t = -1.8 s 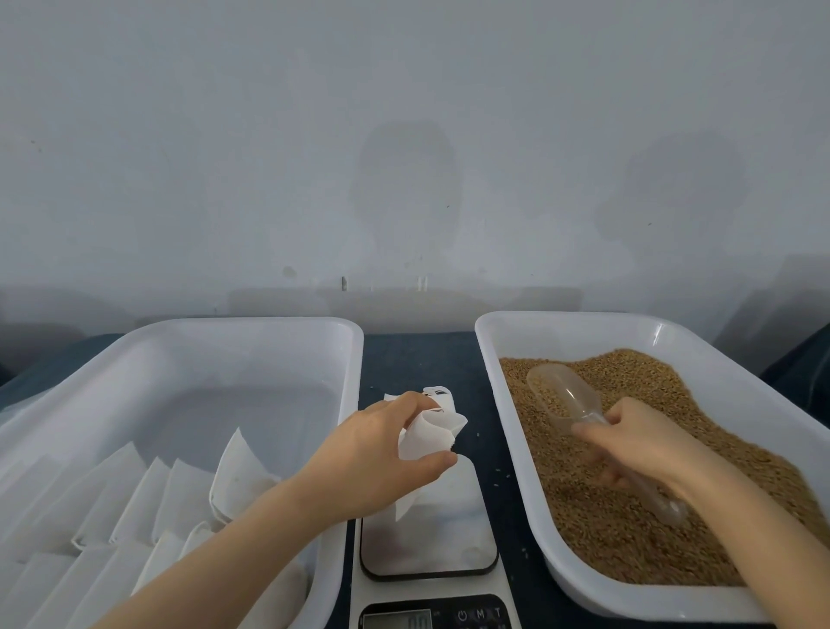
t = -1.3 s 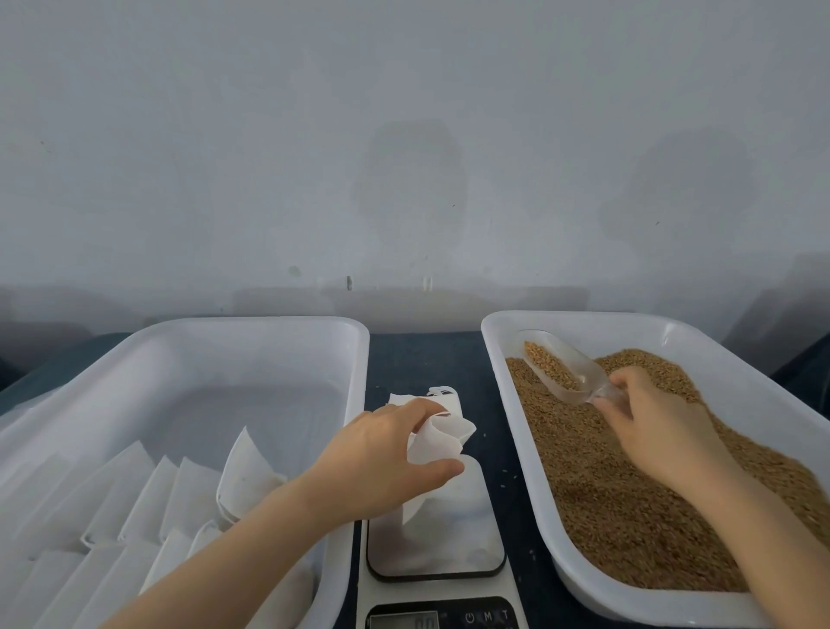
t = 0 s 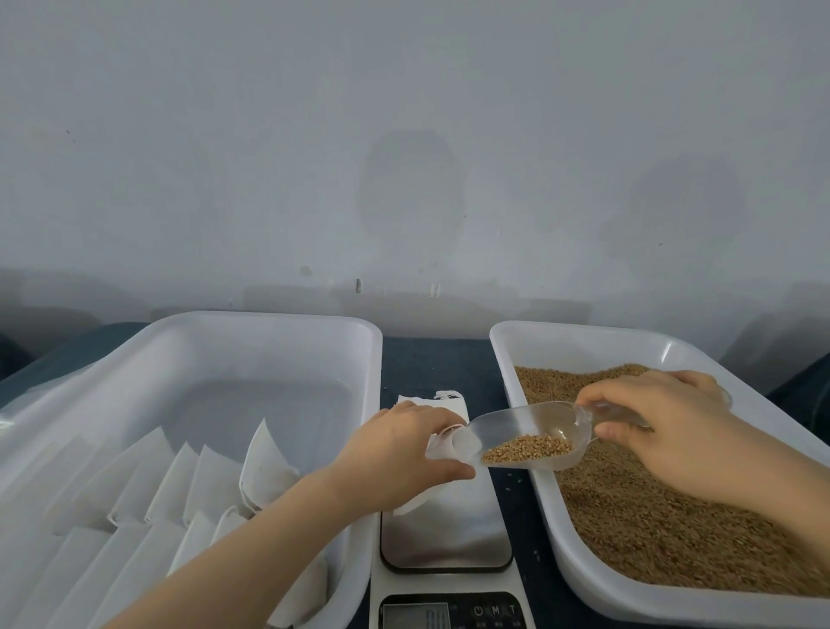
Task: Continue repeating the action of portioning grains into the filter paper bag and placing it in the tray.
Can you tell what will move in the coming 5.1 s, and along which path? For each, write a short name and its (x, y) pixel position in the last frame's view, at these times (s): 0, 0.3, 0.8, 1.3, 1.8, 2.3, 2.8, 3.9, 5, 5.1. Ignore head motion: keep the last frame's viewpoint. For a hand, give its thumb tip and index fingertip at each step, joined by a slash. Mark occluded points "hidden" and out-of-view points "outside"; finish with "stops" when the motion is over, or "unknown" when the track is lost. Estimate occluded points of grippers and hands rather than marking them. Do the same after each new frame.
clear plastic scoop: (558, 432) (555, 435) (545, 421) (525, 395) (515, 395) (547, 365) (609, 403) (650, 422) (598, 426) (595, 429)
left hand: (478, 467)/(471, 422) (483, 477)/(473, 422) (493, 480)/(477, 417) (489, 471)/(470, 412) (490, 474)/(462, 406) (477, 468)/(458, 403) (478, 471)/(462, 402) stops
right hand: (581, 415)/(567, 407) (576, 409)/(559, 401) (563, 385)/(540, 375) (550, 354)/(541, 358) (549, 358)/(532, 356) (585, 348)/(572, 330) (619, 422)/(634, 417) (668, 458)/(683, 422) (604, 437)/(618, 442) (614, 434)/(620, 442)

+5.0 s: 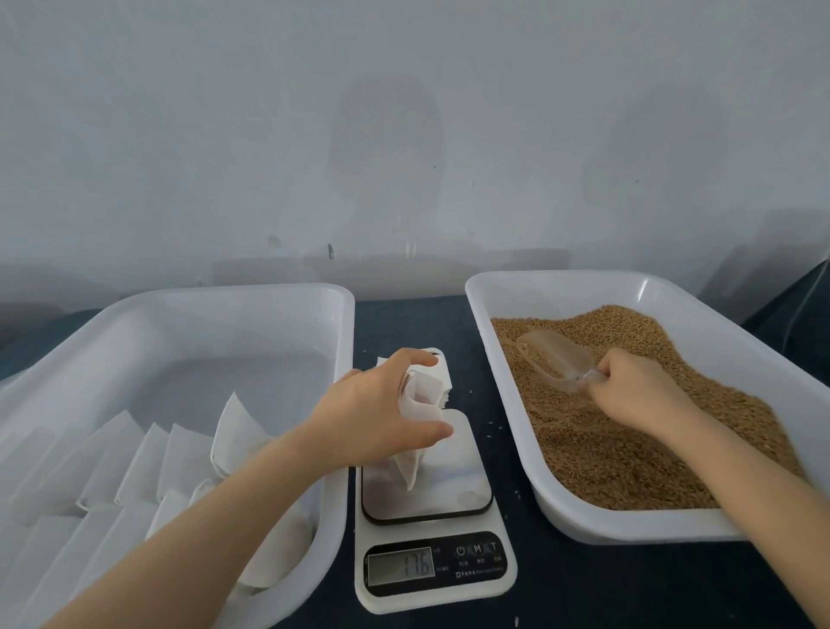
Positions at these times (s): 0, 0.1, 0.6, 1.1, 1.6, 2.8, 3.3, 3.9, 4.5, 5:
clear plastic scoop: (572, 366) (570, 369) (580, 331) (524, 353) (502, 349) (589, 400) (615, 407) stops
white filter paper bag: (419, 418) (418, 417) (419, 414) (419, 418) (415, 437) (421, 417) (411, 437) (435, 398) (430, 404) (429, 416)
left hand: (450, 420)/(438, 352) (450, 420)/(438, 351) (451, 423)/(437, 350) (452, 419)/(436, 344) (450, 419)/(438, 340) (449, 408)/(433, 341) (450, 411)/(434, 337) (439, 406)/(432, 381) (423, 384)/(408, 396) (434, 389)/(425, 388)
right hand: (581, 377)/(594, 381) (590, 373)/(596, 381) (611, 333)/(598, 324) (555, 322)/(526, 308) (520, 303)/(494, 298) (616, 410)/(625, 419) (395, 396)/(394, 395) (444, 365)/(430, 358) (442, 388)/(448, 393) (441, 380)/(438, 387)

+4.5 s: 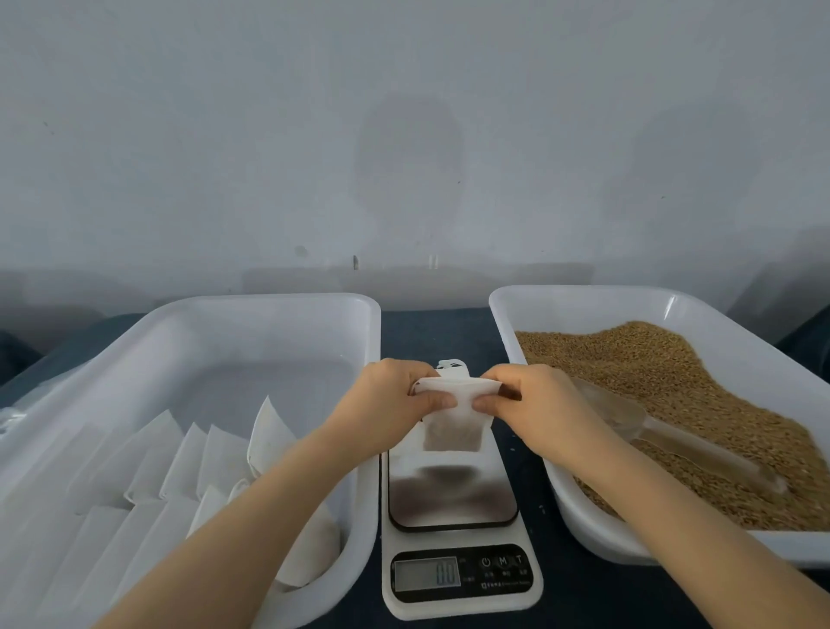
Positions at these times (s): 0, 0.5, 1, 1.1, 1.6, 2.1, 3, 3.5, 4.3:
white filter paper bag: (455, 415) (450, 432) (446, 433) (446, 433) (446, 432) (444, 431) (316, 374) (307, 457) (305, 421)
white filter paper bag: hidden hidden hidden hidden hidden hidden (434, 389) (434, 389) (458, 385)
left hand: (450, 394)/(435, 406) (461, 400)/(452, 399) (460, 403)/(451, 398) (460, 403)/(451, 399) (462, 401)/(451, 398) (466, 410)/(455, 404) (309, 333)/(310, 362) (283, 426)/(289, 394) (434, 396)/(434, 381)
right hand: (468, 399)/(475, 405) (467, 391)/(464, 398) (468, 393)/(464, 397) (468, 392)/(464, 396) (467, 391)/(462, 396) (469, 392)/(463, 398) (487, 357)/(473, 363) (495, 362)/(478, 370) (496, 362)/(480, 371)

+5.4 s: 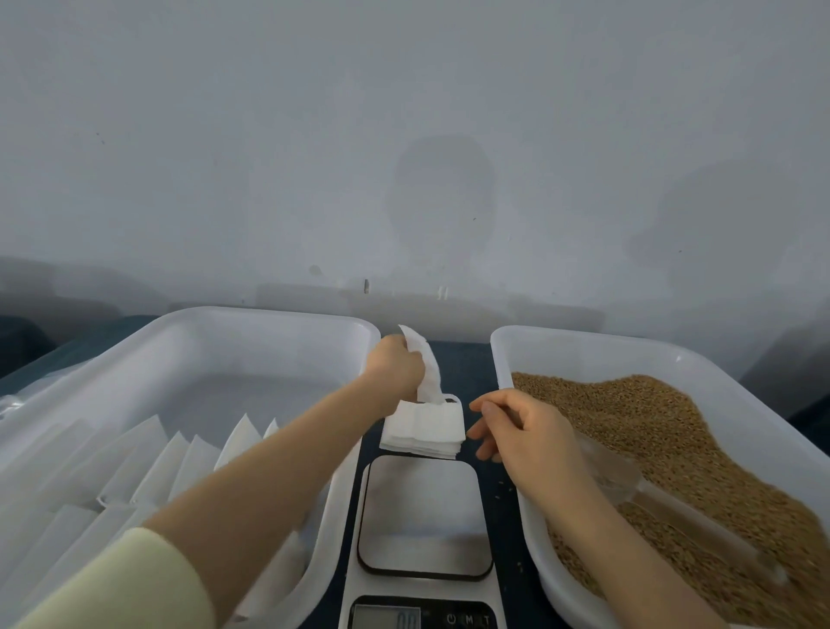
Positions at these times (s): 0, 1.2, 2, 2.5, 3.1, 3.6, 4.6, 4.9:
white filter paper bag: (423, 363) (469, 454) (435, 411) (423, 414) (427, 407) (439, 410) (437, 446) (435, 442)
left hand: (411, 356)/(418, 353) (450, 436)/(459, 448) (446, 414)/(448, 424) (441, 416)/(444, 428) (447, 438)/(443, 447) (397, 379)/(397, 382) (469, 467)/(465, 412) (464, 464)/(455, 414)
right hand: (485, 401)/(467, 409) (478, 394)/(465, 411) (442, 411)/(435, 409) (439, 422)/(428, 419) (453, 425)/(456, 455) (473, 409)/(468, 448) (453, 411)/(443, 446) (540, 380)/(526, 378)

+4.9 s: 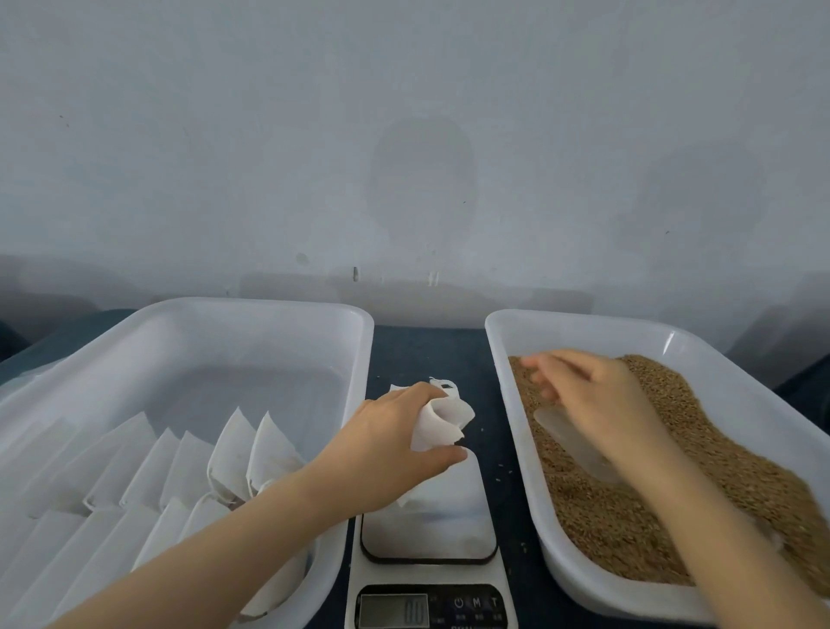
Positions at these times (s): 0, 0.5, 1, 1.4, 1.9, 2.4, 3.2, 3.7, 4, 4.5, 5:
clear plastic scoop: (590, 454) (610, 451) (612, 462) (606, 469) (602, 447) (605, 403) (548, 425) (538, 421) (530, 423) (512, 415) (504, 396)
white filter paper bag: (437, 428) (442, 443) (445, 446) (446, 450) (446, 450) (445, 443) (443, 449) stops
left hand: (467, 450)/(456, 399) (470, 466)/(461, 406) (473, 469)/(465, 411) (473, 474)/(468, 412) (473, 474)/(468, 411) (472, 467)/(462, 400) (472, 463)/(457, 396) (477, 469)/(461, 401) (479, 474)/(458, 409) (486, 478)/(461, 423) (480, 470)/(445, 425)
right hand: (541, 362)/(526, 360) (623, 468)/(637, 472) (620, 492)/(632, 483) (596, 488)/(608, 487) (595, 471)/(610, 472) (624, 419)/(623, 395) (592, 423)/(574, 397) (580, 404)/(561, 389) (571, 410)/(553, 396) (545, 378)/(549, 383) (566, 357)/(551, 359)

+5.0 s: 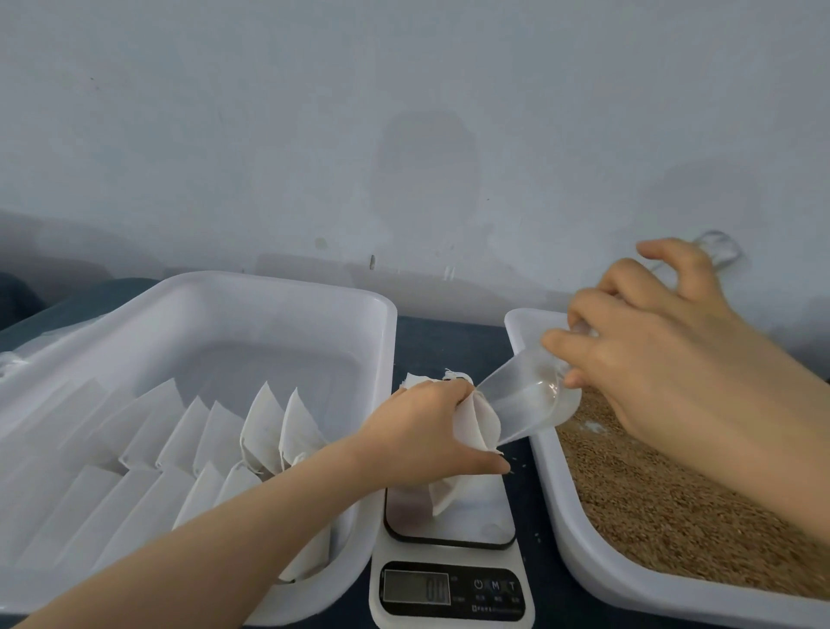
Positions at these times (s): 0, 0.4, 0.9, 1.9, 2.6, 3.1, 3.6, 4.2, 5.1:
clear plastic scoop: (547, 386) (583, 353) (630, 429) (602, 461) (616, 451) (613, 451) (620, 437) (607, 396) (561, 381)
left hand: (510, 458)/(473, 413) (501, 451)/(472, 405) (505, 453)/(480, 405) (504, 454)/(479, 402) (502, 455)/(478, 401) (502, 456)/(478, 401) (501, 453)/(479, 402) (501, 452)/(477, 395) (503, 442)/(477, 391)
right hand: (607, 354)/(595, 355) (626, 332)/(633, 324) (643, 443)/(661, 442) (598, 481)/(622, 475) (622, 463)/(642, 463) (613, 467)/(636, 465) (633, 454)/(650, 458) (640, 392)/(620, 365) (582, 355)/(556, 338)

